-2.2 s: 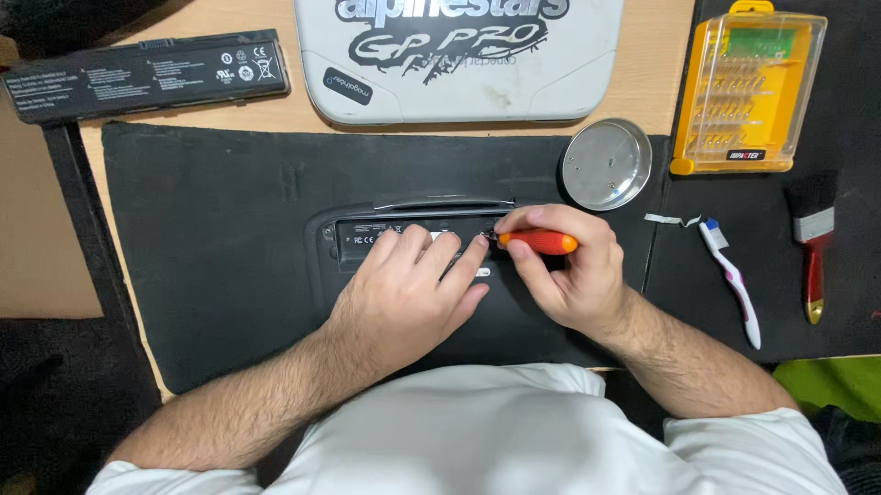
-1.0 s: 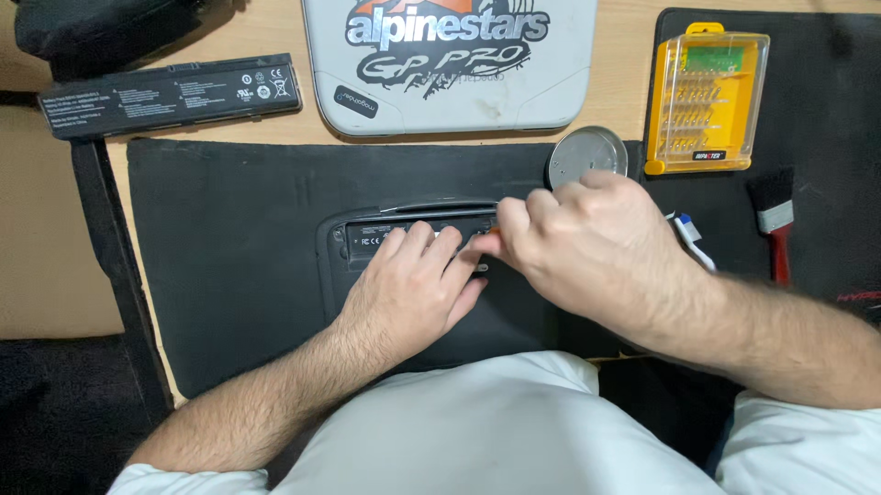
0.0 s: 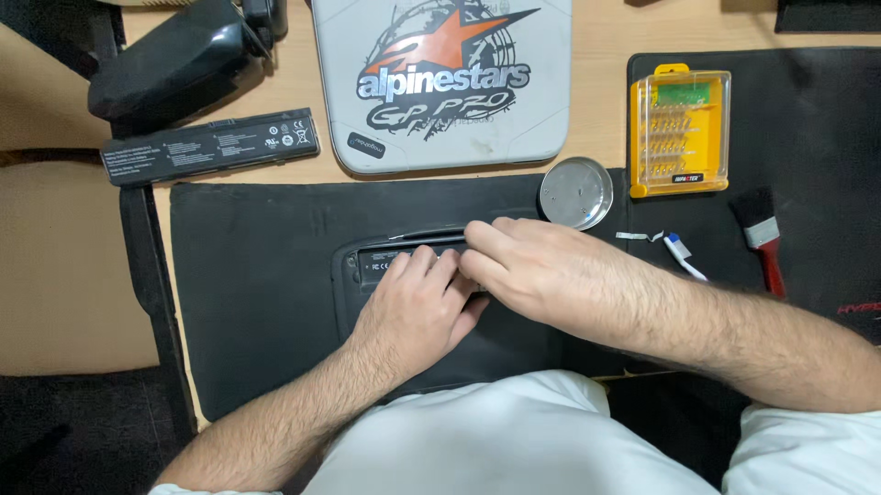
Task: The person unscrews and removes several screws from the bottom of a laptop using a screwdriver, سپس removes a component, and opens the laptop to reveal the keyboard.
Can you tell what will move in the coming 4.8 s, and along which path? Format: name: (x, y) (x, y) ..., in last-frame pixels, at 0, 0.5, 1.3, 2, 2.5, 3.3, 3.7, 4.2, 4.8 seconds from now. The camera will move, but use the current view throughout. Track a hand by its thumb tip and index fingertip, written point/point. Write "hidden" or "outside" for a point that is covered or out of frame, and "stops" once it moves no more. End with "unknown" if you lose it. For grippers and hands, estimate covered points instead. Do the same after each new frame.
right hand: (491, 265)/(495, 277) (507, 252)/(505, 264) (507, 258)/(505, 268) (510, 252)/(505, 268) (488, 261)/(516, 251) (521, 260)/(522, 272) (488, 276)/(540, 269) (498, 274)/(531, 254) (519, 257)/(533, 256)

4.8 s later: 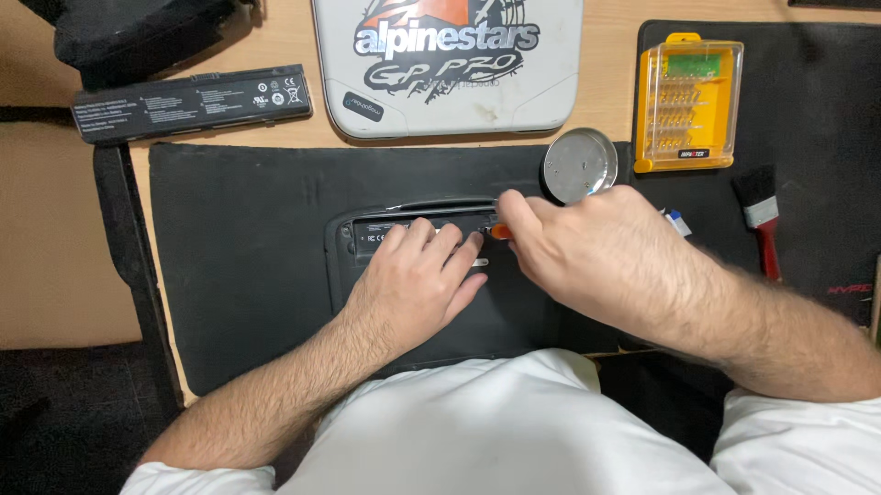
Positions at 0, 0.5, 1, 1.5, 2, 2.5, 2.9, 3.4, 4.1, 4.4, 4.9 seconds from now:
red and orange screwdriver: (501, 231) (501, 231) (500, 230) (555, 235) (613, 240) (675, 246) (660, 208) (653, 204) (677, 225) (619, 286) (604, 311)
tiny metal screw: hidden hidden hidden hidden hidden hidden hidden (611, 184) (603, 210) (549, 287) (543, 315)
left hand: (483, 276)/(474, 236) (481, 275)/(477, 233) (483, 275)/(475, 237) (481, 275)/(474, 238) (481, 272)/(474, 243) (480, 340)/(483, 250) (481, 347)/(484, 260) (474, 335)/(482, 245) (491, 307)/(486, 255) (550, 322)/(547, 291) (540, 315)/(534, 318)
right hand: (523, 228)/(538, 226) (487, 226)/(529, 233) (498, 242)/(529, 223) (518, 227)/(518, 239) (497, 246)/(503, 229) (676, 246)/(662, 233) (649, 196)/(659, 195) (637, 189)/(647, 191) (690, 219)/(682, 216) (642, 282)/(623, 273) (622, 315)/(606, 295)

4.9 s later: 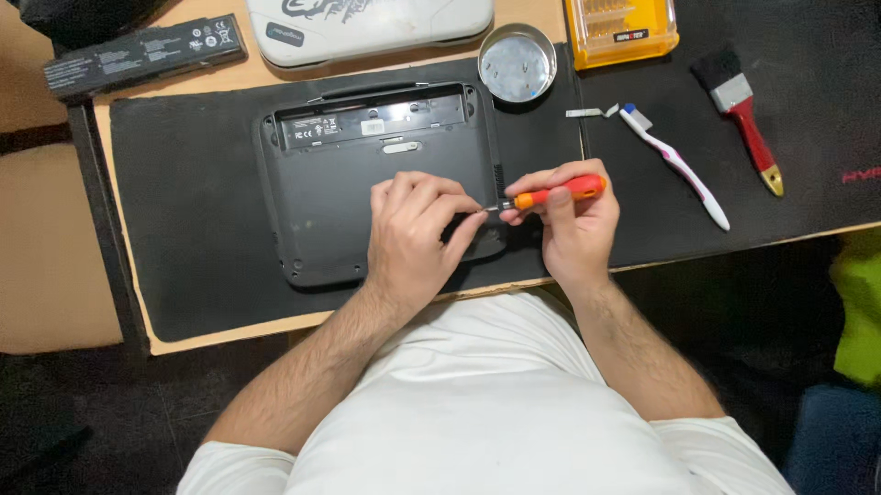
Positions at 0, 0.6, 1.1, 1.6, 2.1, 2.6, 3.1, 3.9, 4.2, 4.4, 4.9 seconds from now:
red and orange screwdriver: (549, 194) (550, 204) (552, 215) (551, 213) (557, 226) (551, 236) (542, 238) (522, 248) (518, 245) (522, 252) (519, 243)
tiny metal screw: (485, 209) (483, 212) (488, 215) (487, 213) (495, 229) (497, 238) hidden hidden hidden hidden hidden
left hand: (482, 209)/(475, 212) (477, 209)/(476, 211) (477, 210)/(477, 213) (478, 210)/(477, 212) (482, 239)/(476, 224) (483, 245)/(483, 239) (482, 245)/(482, 239) (512, 240)/(505, 235) (514, 244)/(507, 240) (518, 247)/(515, 241) (516, 245)/(517, 238)
right hand: (563, 187)/(553, 182) (534, 203)/(550, 195) (529, 213)/(547, 204) (530, 211)/(545, 204) (540, 228)/(552, 213) (527, 237)/(541, 224) (513, 235)/(528, 227) (496, 239)/(515, 239) (512, 249)/(506, 223) (501, 258)/(524, 242) (511, 252)/(531, 228)

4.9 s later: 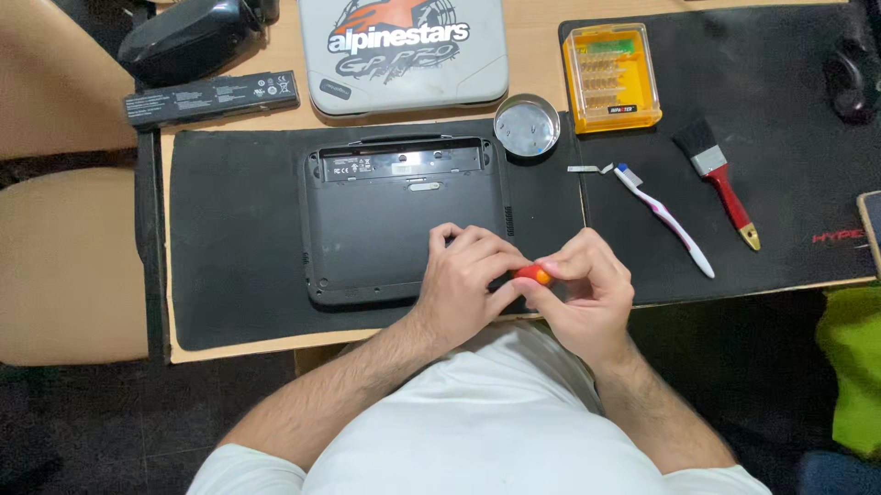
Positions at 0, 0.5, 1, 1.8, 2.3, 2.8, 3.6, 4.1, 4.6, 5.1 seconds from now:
red and orange screwdriver: (530, 274) (538, 273) (534, 271) (537, 283) (529, 285) (541, 279) (535, 278) (532, 280) (532, 279) (572, 194)
left hand: (527, 275)/(528, 270) (533, 276)/(531, 270) (527, 274)/(527, 267) (533, 279)/(531, 272) (534, 284)/(524, 271) (530, 278)/(529, 268) (533, 277)/(526, 266) (529, 275)/(530, 265) (529, 277)/(532, 265) (436, 233)/(393, 162)
right hand: (523, 280)/(541, 260) (524, 278)/(544, 265) (529, 278)/(532, 258) (522, 281)/(543, 277) (517, 288)/(543, 279) (515, 284)/(531, 263) (523, 283)/(544, 266) (517, 285)/(540, 269) (516, 285)/(535, 268) (563, 195)/(568, 185)

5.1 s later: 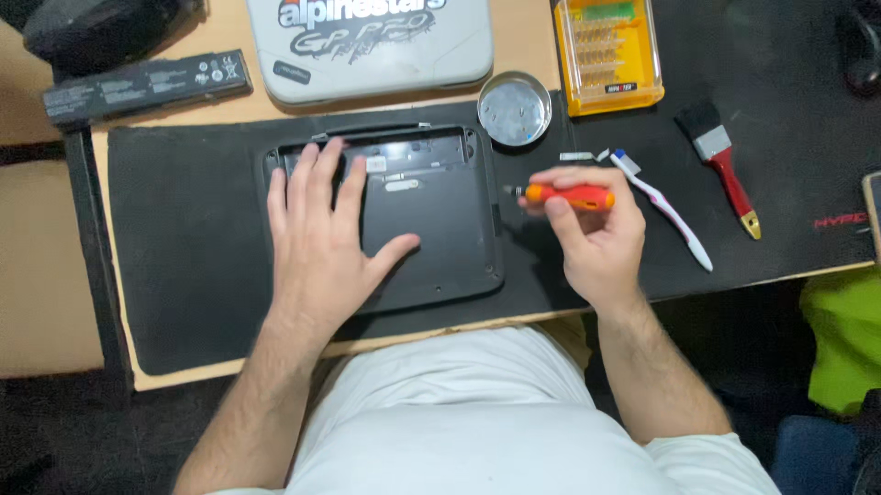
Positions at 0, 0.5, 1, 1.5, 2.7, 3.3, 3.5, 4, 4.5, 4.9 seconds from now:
red and orange screwdriver: (564, 197) (539, 88) (545, 101) (602, 176) (611, 229) (607, 235) (605, 238) (606, 239) (615, 233) (530, 252)
tiny metal screw: hidden hidden (491, 109) (529, 183) (548, 231) (542, 236) (542, 236) (543, 237) (545, 234) (458, 271)
left hand: (415, 237)/(360, 161) (435, 267)/(382, 190) (435, 265)/(384, 189) (473, 264)/(456, 217) (531, 240)/(520, 233) (535, 237)/(525, 234) (534, 235)/(524, 233) (533, 237)/(529, 235) (527, 262)/(535, 227) (353, 350)/(332, 357)
right hand: (555, 198)/(559, 186) (525, 91)/(533, 75) (534, 102)/(543, 91) (602, 170)/(608, 162) (607, 225)/(615, 216) (600, 232)/(608, 225) (598, 234)/(606, 226) (599, 237)/(605, 228) (619, 230)/(621, 222) (521, 255)/(545, 237)

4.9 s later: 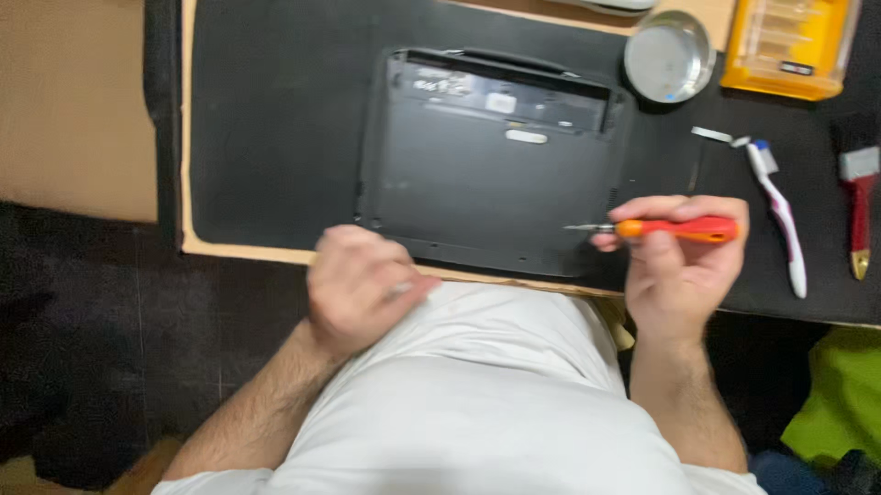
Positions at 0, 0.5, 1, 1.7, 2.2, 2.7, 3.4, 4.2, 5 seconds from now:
red and orange screwdriver: (663, 228) (405, 220) (393, 230) (397, 218) (399, 215) (401, 211) (360, 239) (345, 248) (352, 242)
tiny metal screw: (567, 227) (352, 234) (350, 229) (346, 232) (349, 230) (352, 229) hidden hidden hidden
left hand: (440, 279)/(416, 279) (382, 255)/(338, 209) (380, 254)/(347, 224) (379, 252)/(347, 226) (377, 252)/(347, 225) (381, 250)/(350, 225) (378, 244)/(344, 232) (352, 248)/(361, 232) (364, 270)/(366, 237)
right hand: (656, 229)/(683, 217) (379, 227)/(398, 189) (372, 234)/(375, 204) (378, 227)/(387, 192) (383, 223)/(388, 188) (384, 221)/(390, 184) (343, 242)/(337, 222) (316, 256)/(334, 238) (327, 257)/(350, 236)

